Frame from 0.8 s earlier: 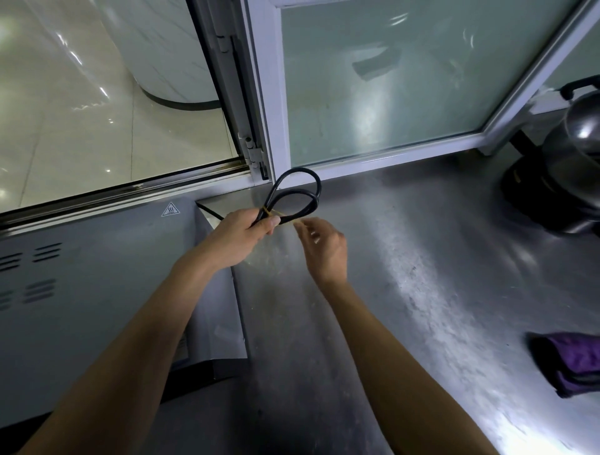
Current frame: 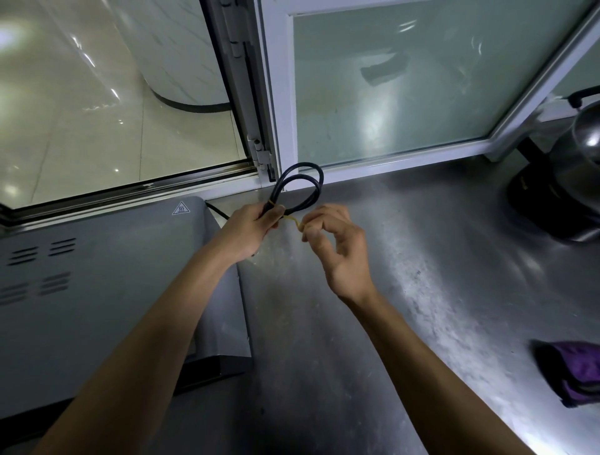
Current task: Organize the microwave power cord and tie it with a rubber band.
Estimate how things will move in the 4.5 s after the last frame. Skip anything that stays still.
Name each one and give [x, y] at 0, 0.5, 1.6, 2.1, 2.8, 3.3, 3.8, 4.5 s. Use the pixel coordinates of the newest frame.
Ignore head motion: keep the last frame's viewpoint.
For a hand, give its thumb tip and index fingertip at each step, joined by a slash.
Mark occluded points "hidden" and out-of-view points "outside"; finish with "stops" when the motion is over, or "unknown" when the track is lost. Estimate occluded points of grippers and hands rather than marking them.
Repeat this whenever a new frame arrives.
black power cord: [281, 190] [278, 183] [282, 183] [295, 203] [302, 228] [302, 235] [303, 232] [306, 224]
yellow rubber band: [292, 220] [297, 213] [300, 200] [301, 209] [331, 219] [328, 235] [320, 236] [299, 224]
left hand: [284, 204]/[275, 229] [280, 200]/[271, 228] [288, 203]/[283, 215] [292, 212]/[289, 215] [293, 232]/[289, 228] [287, 235]/[287, 233] [286, 232]/[286, 232] [295, 228]/[282, 233]
right hand: [312, 225]/[307, 241] [314, 218]/[304, 229] [321, 198]/[321, 191] [339, 192]/[331, 191] [328, 205]/[326, 204] [331, 208]/[328, 206] [317, 221]/[321, 220] [331, 212]/[330, 206]

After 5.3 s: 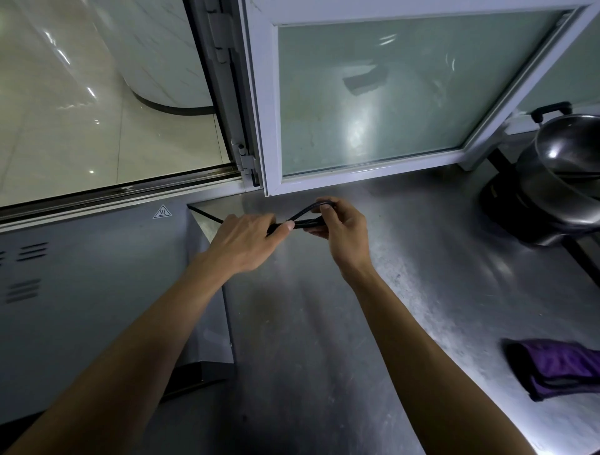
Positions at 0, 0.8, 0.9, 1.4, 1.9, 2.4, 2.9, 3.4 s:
black power cord: [296, 223] [291, 230] [292, 229] [292, 233] [289, 239] [281, 236] [268, 237] [263, 227]
left hand: [290, 220]/[264, 239] [280, 229]/[265, 240] [280, 231]/[267, 238] [282, 235]/[281, 227] [276, 237]/[277, 233] [265, 249]/[268, 234] [256, 248]/[260, 231] [256, 226]/[260, 222]
right hand: [326, 209]/[316, 204] [308, 223]/[315, 206] [304, 234]/[312, 209] [313, 240]/[319, 235] [308, 249]/[315, 244] [304, 245]/[306, 242] [292, 242]/[287, 237] [284, 239]/[279, 231]

